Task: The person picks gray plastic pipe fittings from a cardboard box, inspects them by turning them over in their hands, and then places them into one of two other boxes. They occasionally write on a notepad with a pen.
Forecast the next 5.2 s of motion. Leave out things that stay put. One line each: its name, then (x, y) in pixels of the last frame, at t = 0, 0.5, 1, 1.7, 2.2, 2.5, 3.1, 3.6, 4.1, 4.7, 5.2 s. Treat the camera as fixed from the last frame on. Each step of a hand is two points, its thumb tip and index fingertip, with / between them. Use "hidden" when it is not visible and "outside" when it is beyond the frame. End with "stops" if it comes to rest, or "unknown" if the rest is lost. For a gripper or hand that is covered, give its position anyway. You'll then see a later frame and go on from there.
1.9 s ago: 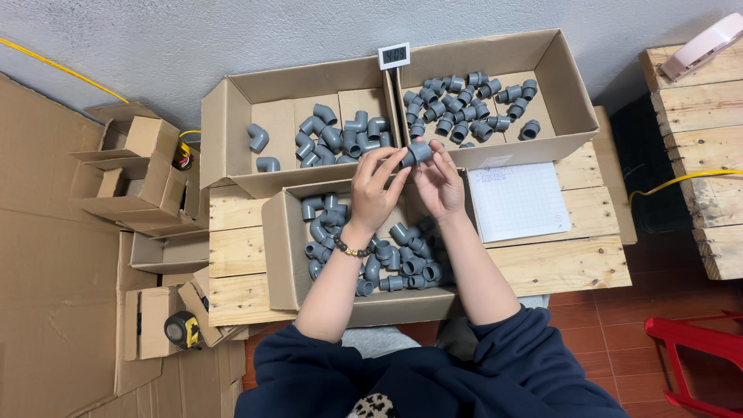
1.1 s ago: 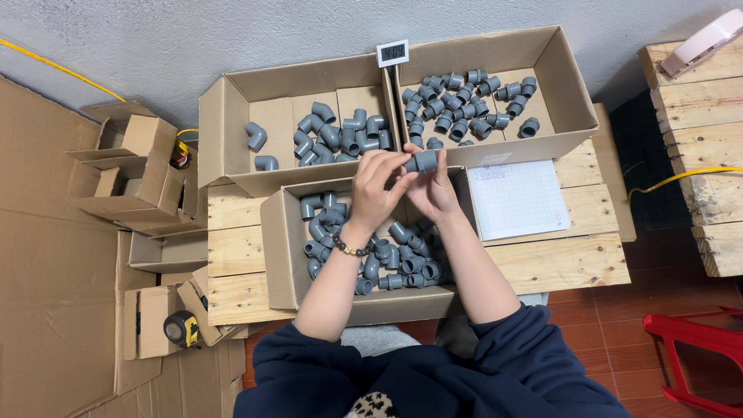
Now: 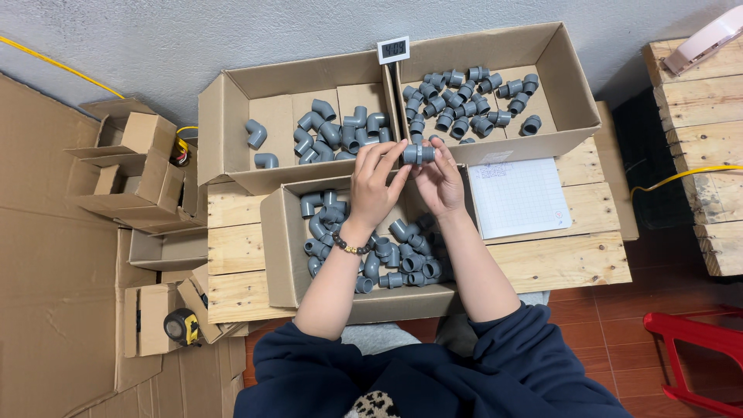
right hand: (436, 151)/(432, 138) (436, 149)/(423, 138) (441, 150)/(402, 146) (431, 147)/(423, 128) (430, 151)/(428, 135) (430, 149)/(427, 134) (436, 150)/(425, 138) (432, 154)/(424, 138) (424, 150)/(414, 143) (423, 151)/(403, 141) (433, 147)/(422, 133)

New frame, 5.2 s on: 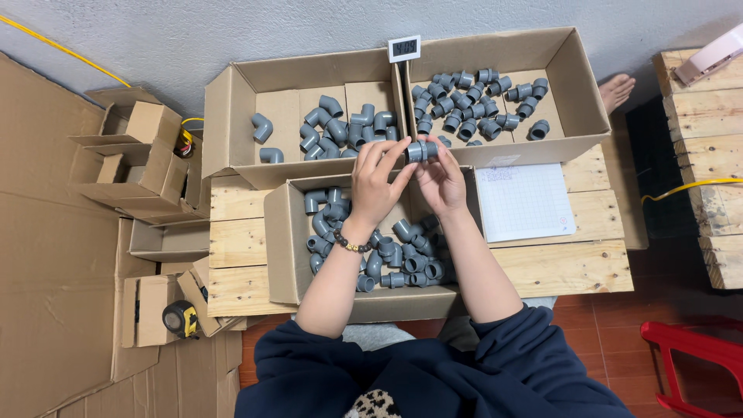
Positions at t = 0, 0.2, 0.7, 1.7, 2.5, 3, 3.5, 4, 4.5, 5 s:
gray straight threaded pipe adapter: (421, 151) (423, 154) (427, 161) (419, 150) (412, 150) (447, 123) hidden hidden hidden hidden
blue pen: hidden hidden hidden hidden hidden hidden hidden hidden (490, 273) (542, 236)
left hand: (413, 162)/(409, 139) (418, 166)/(408, 147) (422, 171)/(413, 148) (413, 160)/(410, 142) (411, 159)/(404, 140) (405, 158)/(406, 147) (401, 165)/(391, 150) stops
right hand: (439, 148)/(429, 133) (442, 146)/(429, 140) (450, 148)/(418, 144) (441, 153)/(432, 134) (426, 154)/(415, 135) (451, 141)/(440, 122) (501, 156)/(494, 138) (478, 233)/(475, 213) (487, 272)/(492, 234) (525, 226)/(547, 230)

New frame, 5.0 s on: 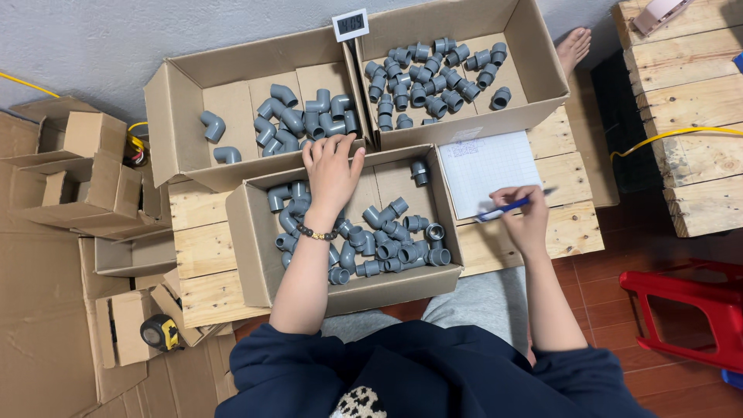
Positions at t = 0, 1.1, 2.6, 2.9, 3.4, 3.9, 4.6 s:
blue pen: (511, 206) (511, 161) hidden hidden hidden hidden hidden
left hand: (360, 150)/(354, 138) (360, 150)/(352, 138) (358, 147)/(350, 137) (356, 147)/(349, 138) (325, 144)/(332, 137) (323, 142)/(329, 133) (329, 146)/(335, 140)
right hand: (494, 197)/(514, 199) (498, 149)/(489, 151) (465, 163)/(458, 153) (403, 184)/(397, 178) (366, 222)/(365, 204) (361, 220)/(356, 209) (333, 239)/(350, 225)

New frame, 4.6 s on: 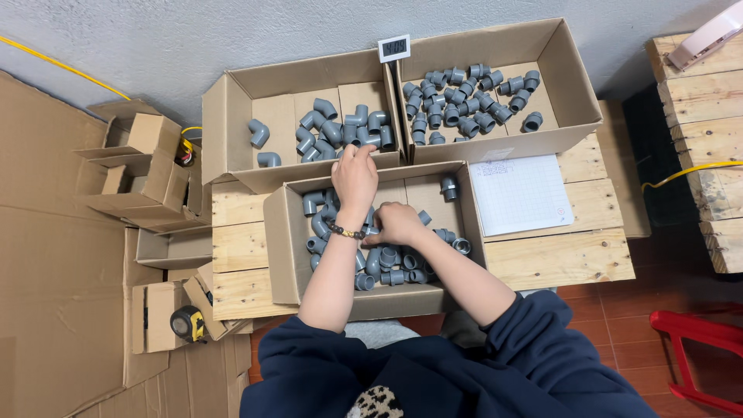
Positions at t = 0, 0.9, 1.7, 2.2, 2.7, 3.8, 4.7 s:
gray straight threaded pipe adapter: hidden (433, 152) (421, 161) (419, 153) (415, 162) (420, 155) (423, 162)
left hand: (367, 155)/(373, 150) (416, 167)/(417, 152) (411, 167)/(413, 149) (409, 164)/(411, 153) (402, 161)/(411, 144) (415, 164)/(409, 146) (413, 169)/(414, 151)
right hand: (363, 243)/(380, 231) (441, 154)/(439, 135) (437, 158)/(430, 141) (435, 153)/(418, 137) (421, 168)/(425, 149) (438, 154)/(427, 146) (439, 151)/(430, 149)

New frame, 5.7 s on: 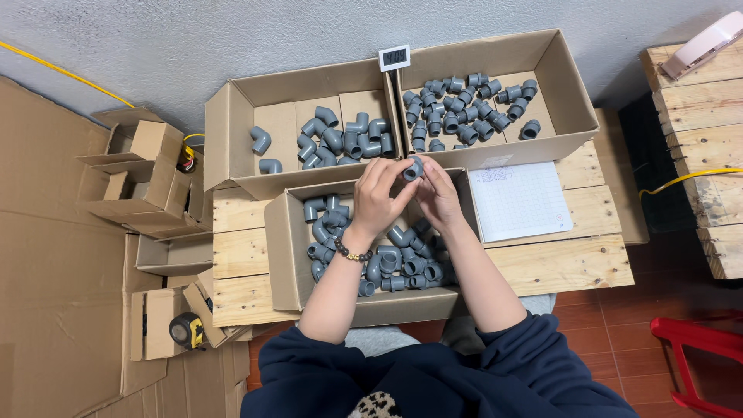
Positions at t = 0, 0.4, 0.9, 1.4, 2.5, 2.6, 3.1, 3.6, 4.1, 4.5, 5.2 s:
gray straight threaded pipe adapter: (413, 170) (414, 170) (414, 168) (419, 168) (419, 175) (419, 172) (423, 169) (422, 171) (428, 156) (473, 120) hidden
left hand: (418, 178)/(412, 161) (417, 180)/(410, 155) (410, 174)/(409, 153) (422, 179)/(411, 157) (423, 183)/(420, 160) (421, 181)/(418, 159) (421, 181)/(413, 159) (424, 182)/(411, 170) (405, 166)/(396, 143) (390, 167)/(383, 155) (391, 167)/(382, 159)
right hand: (426, 162)/(412, 154) (429, 164)/(410, 156) (443, 158)/(411, 150) (436, 155)/(416, 156) (425, 162)/(412, 162) (431, 158)/(417, 156) (443, 156)/(424, 156) (439, 155)/(420, 164) (439, 156)/(435, 145) (458, 118)/(465, 107) (421, 203)/(419, 194)

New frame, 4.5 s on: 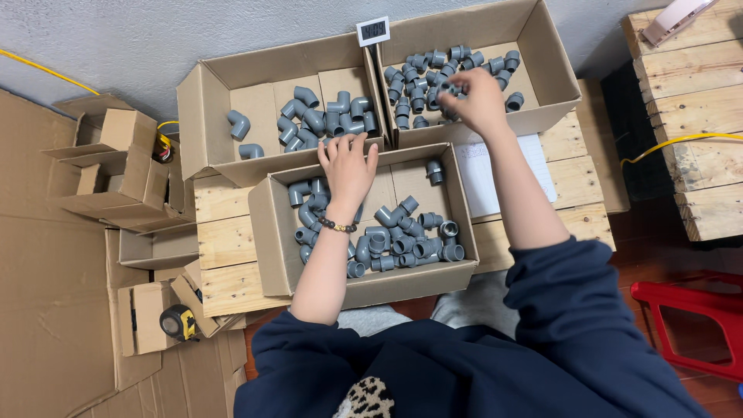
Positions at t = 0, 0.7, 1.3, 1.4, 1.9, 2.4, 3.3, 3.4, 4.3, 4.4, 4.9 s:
gray pipe elbow: (388, 217) (388, 217) (376, 217) (375, 218) (380, 211) (378, 196) (404, 152) (402, 150) (399, 155) (401, 156) (408, 150)
left hand: (373, 147)/(365, 136) (374, 148)/(365, 140) (373, 148)/(363, 140) (372, 149)/(364, 141) (372, 148)/(364, 140) (365, 137)/(364, 130) (406, 161)/(396, 138) (404, 160)/(393, 135) (401, 159)/(384, 136) (401, 161)/(386, 140) (403, 160)/(400, 135)
right hand: (439, 94)/(447, 82) (405, 182)/(403, 173) (367, 234)/(370, 221) (371, 237)/(370, 221) (379, 226)/(373, 213) (371, 190)/(375, 179) (429, 146)/(417, 143) (425, 152)/(418, 142) (424, 143)/(407, 151) (425, 140)/(406, 151) (434, 143)/(407, 132)

